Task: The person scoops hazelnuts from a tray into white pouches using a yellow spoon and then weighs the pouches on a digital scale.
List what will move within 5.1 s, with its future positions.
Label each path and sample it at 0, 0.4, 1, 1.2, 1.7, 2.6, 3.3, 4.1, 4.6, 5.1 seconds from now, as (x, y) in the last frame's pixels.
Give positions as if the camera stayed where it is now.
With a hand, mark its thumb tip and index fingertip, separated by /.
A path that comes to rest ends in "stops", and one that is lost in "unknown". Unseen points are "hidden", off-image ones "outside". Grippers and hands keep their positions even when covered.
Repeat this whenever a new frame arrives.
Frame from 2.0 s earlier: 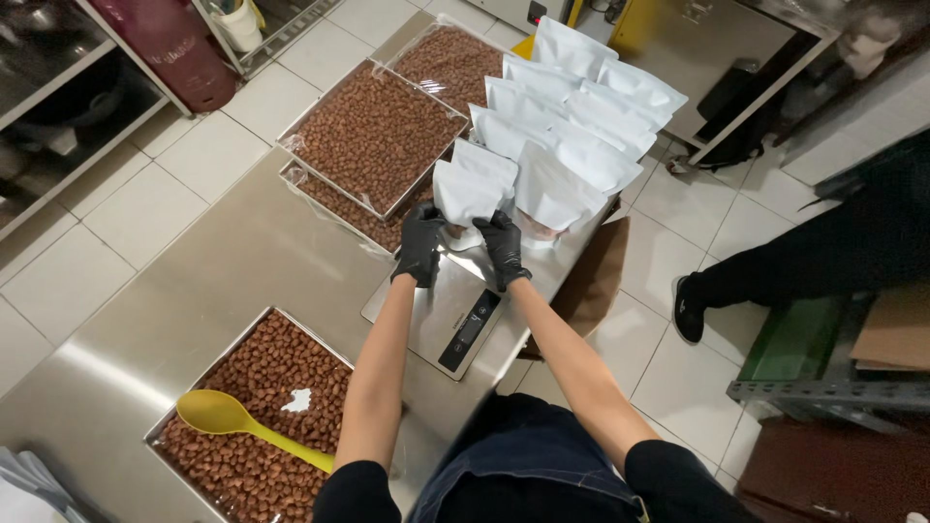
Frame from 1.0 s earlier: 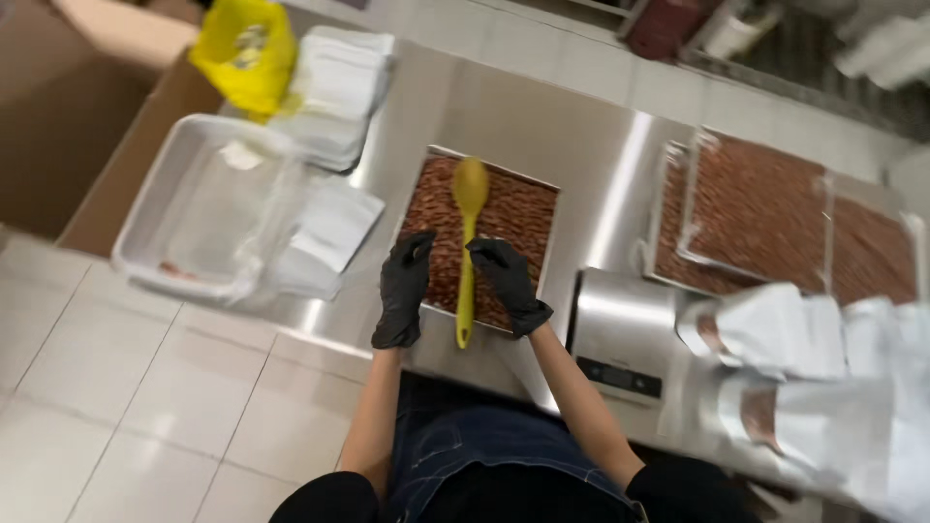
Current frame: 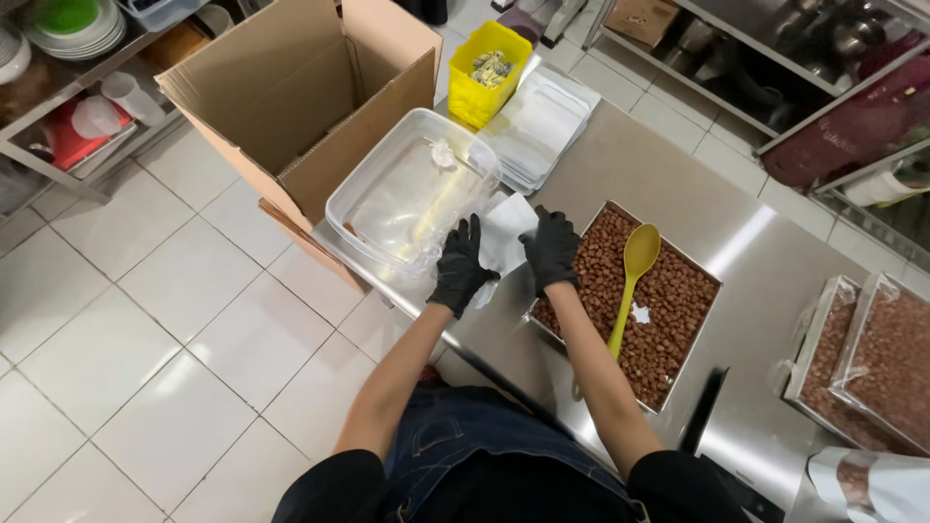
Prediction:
white pouch with window: (507, 232) (501, 230) (493, 234) (494, 234) (567, 223) (609, 278) (619, 289) (612, 295) (613, 301) (608, 305)
left hand: (497, 282)/(474, 217) (497, 280)/(475, 217) (501, 279)/(477, 219) (501, 275)/(478, 217) (546, 232)/(517, 196) (607, 244)/(604, 238) (622, 239)/(619, 240) (603, 246)/(612, 244) (622, 248)/(621, 244) (594, 247)/(598, 241)
right hand: (521, 236)/(538, 206) (513, 230)/(517, 206) (512, 240)/(503, 215) (512, 242)/(506, 226) (641, 232)/(648, 232) (683, 299)/(699, 304) (702, 294)/(716, 289) (698, 305)/(710, 290) (676, 331)/(686, 317) (671, 337)/(675, 323)

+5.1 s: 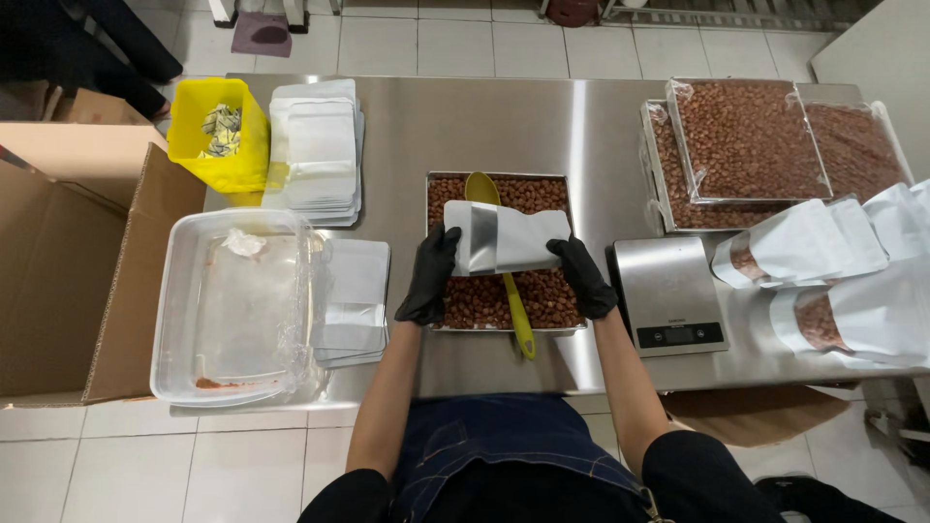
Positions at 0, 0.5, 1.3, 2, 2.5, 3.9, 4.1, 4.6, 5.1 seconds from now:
white pouch with window: (506, 238) (508, 225) (505, 227) (511, 223) (510, 222) (511, 216) (511, 221) (508, 235) (470, 241)
left hand: (437, 233)/(440, 220) (450, 228)/(441, 213) (449, 219)/(429, 207) (469, 224)/(444, 204) (463, 217)/(442, 207) (484, 212)/(464, 200) (471, 217)/(468, 220) (456, 231)/(455, 237) (446, 219)/(445, 221)
right hand: (554, 255)/(549, 240) (549, 240)/(561, 222) (537, 261)/(539, 238) (539, 220)/(556, 208) (538, 217)/(548, 221) (534, 240)/(540, 228) (536, 244)/(550, 211) (538, 237)/(541, 243) (494, 282)/(487, 260)

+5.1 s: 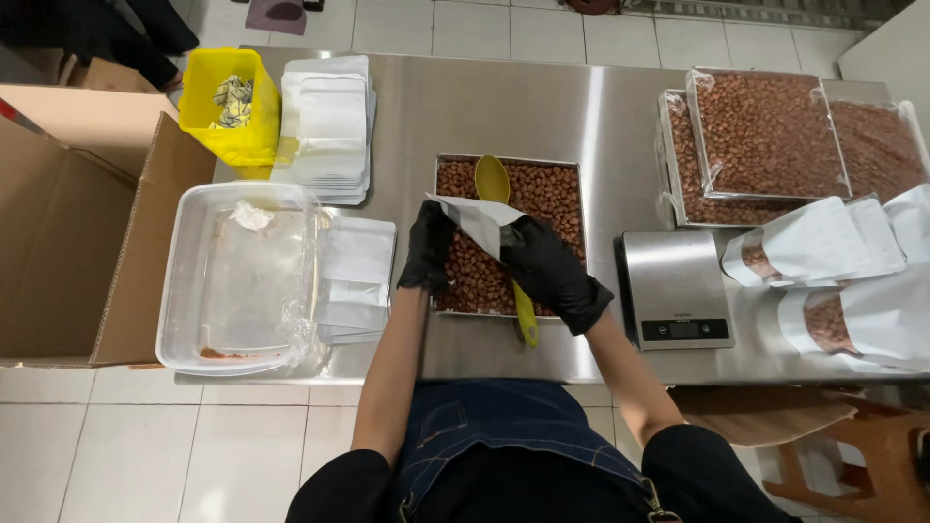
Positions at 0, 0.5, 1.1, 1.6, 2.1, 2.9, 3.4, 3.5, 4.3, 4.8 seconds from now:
white pouch with window: (478, 221) (469, 208) (506, 188) (501, 198) (497, 199) (501, 205) (507, 206) (510, 208) (475, 193) (471, 208)
left hand: (455, 199)/(453, 202) (457, 192)/(451, 190) (449, 187)/(444, 188) (462, 190)/(448, 191) (443, 194)/(437, 200) (444, 207)/(434, 201) (446, 214)/(452, 202) (456, 212)/(465, 201) (431, 213)/(443, 197) (445, 208)/(493, 188)
right hand: (500, 262)/(494, 240) (502, 245)/(499, 233) (544, 209)/(544, 206) (546, 226)/(535, 215) (539, 208)/(540, 201) (535, 225)/(542, 221) (546, 224)/(550, 211) (548, 224)/(553, 209) (528, 217)/(524, 199) (504, 231)/(519, 232)

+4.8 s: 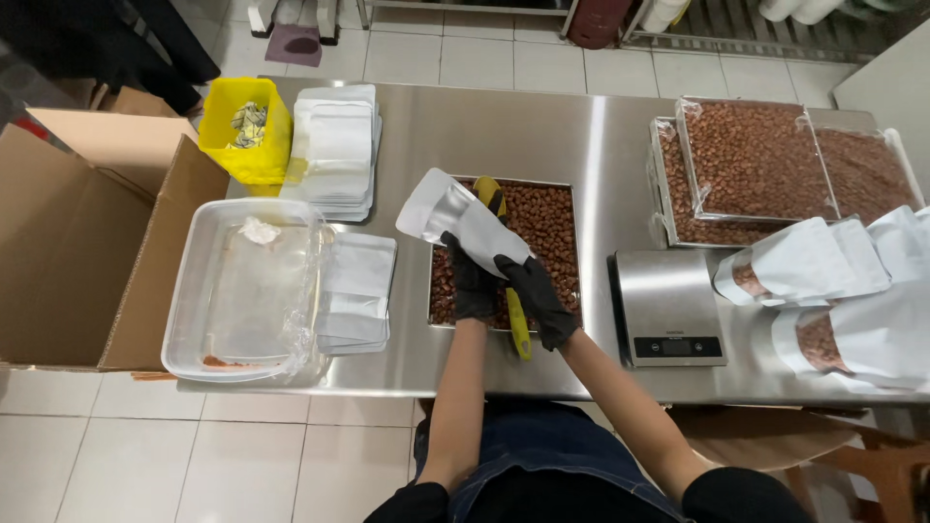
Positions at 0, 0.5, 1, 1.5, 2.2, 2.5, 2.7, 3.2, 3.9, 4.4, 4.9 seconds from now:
white pouch with window: (461, 221) (454, 231) (440, 256) (442, 273) (435, 263) (440, 253) (441, 249) (436, 238) (430, 243) (440, 244) (458, 239)
yellow spoon: (513, 298) (513, 298) (513, 298) (601, 270) (612, 247) (590, 237) (586, 230) (611, 211) (583, 221) (629, 198) (610, 223)
left hand: (437, 221)/(482, 203) (448, 219)/(478, 212) (433, 247)/(457, 234) (429, 262)/(448, 242) (428, 251)/(444, 237) (430, 242)/(444, 229) (430, 238)/(443, 225) (426, 231)/(439, 220) (418, 230)/(432, 217) (429, 235)/(441, 226) (456, 224)/(470, 219)
right hand: (490, 242)/(507, 245) (510, 257)/(506, 236) (517, 265)/(496, 248) (557, 247)/(546, 244) (548, 230)/(553, 214) (552, 219)/(535, 215) (551, 222)/(540, 220) (563, 220)/(557, 218) (531, 236)/(525, 228) (570, 209)/(565, 207) (522, 233)/(518, 221)

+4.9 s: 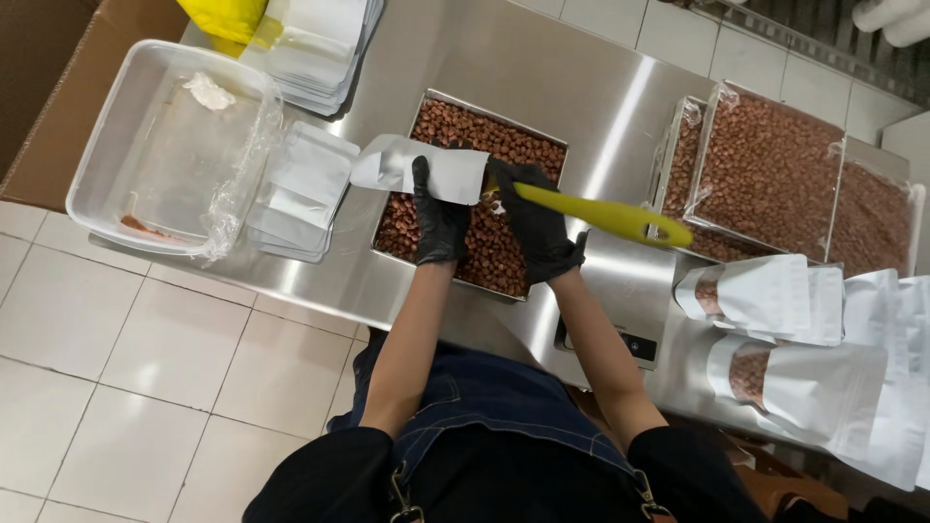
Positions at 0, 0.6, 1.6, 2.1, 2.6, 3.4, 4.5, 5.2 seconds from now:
white pouch with window: (418, 170) (396, 168) (445, 167) (529, 156) (567, 172) (509, 210) (706, 287) (727, 289)
yellow spoon: (574, 206) (595, 206) (492, 222) (519, 209) stops
left hand: (419, 152)/(441, 151) (387, 156)/(407, 148) (466, 162)/(469, 154) (438, 138)/(461, 133) (499, 186)/(490, 179) (454, 199)/(449, 203) (668, 272)/(683, 243) (663, 269)/(657, 266)
right hand: (493, 185)/(492, 169) (565, 177)/(564, 172) (485, 196)/(486, 195) (595, 157)/(598, 142) (643, 145)/(644, 141) (554, 208)/(554, 207) (735, 283)/(738, 266) (810, 283)/(832, 268)

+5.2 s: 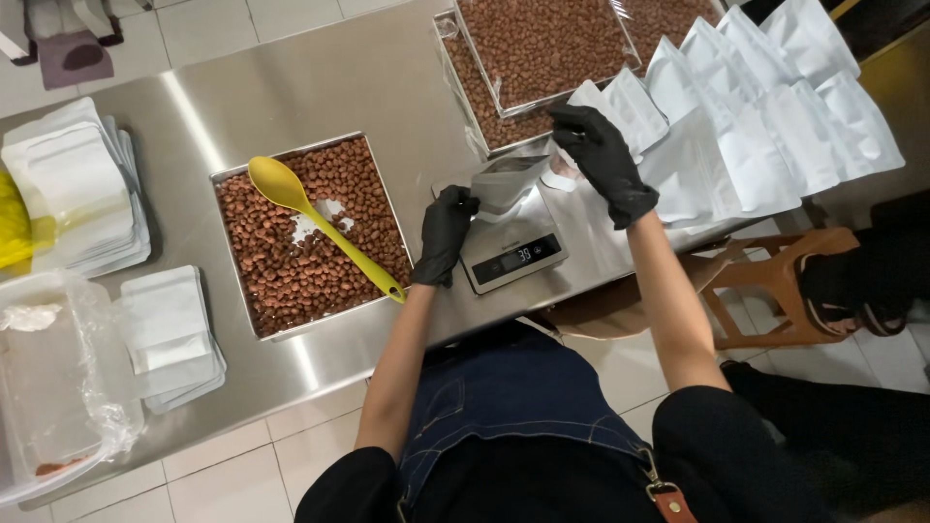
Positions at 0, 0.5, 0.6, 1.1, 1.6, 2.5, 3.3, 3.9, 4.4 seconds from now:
white pouch with window: (510, 182) (505, 186) (504, 183) (488, 190) stops
yellow spoon: (323, 225) (323, 225) (323, 225) (323, 225) (303, 225) (305, 261) (317, 261) (344, 257) (322, 266)
left hand: (474, 197)/(470, 197) (474, 202)/(471, 202) (475, 202)/(471, 200) (389, 240)/(386, 230) (239, 288)/(237, 279) (270, 252)/(253, 228) (230, 294)/(212, 266) (230, 283)/(209, 261) (260, 275)/(223, 251)
right hand: (549, 133)/(553, 109) (533, 200)/(531, 171) (532, 199)/(534, 170) (526, 251)/(517, 228) (343, 264)/(342, 232) (307, 239)/(294, 228) (289, 262)/(281, 248) (319, 246)/(322, 242) (291, 260)/(293, 252)

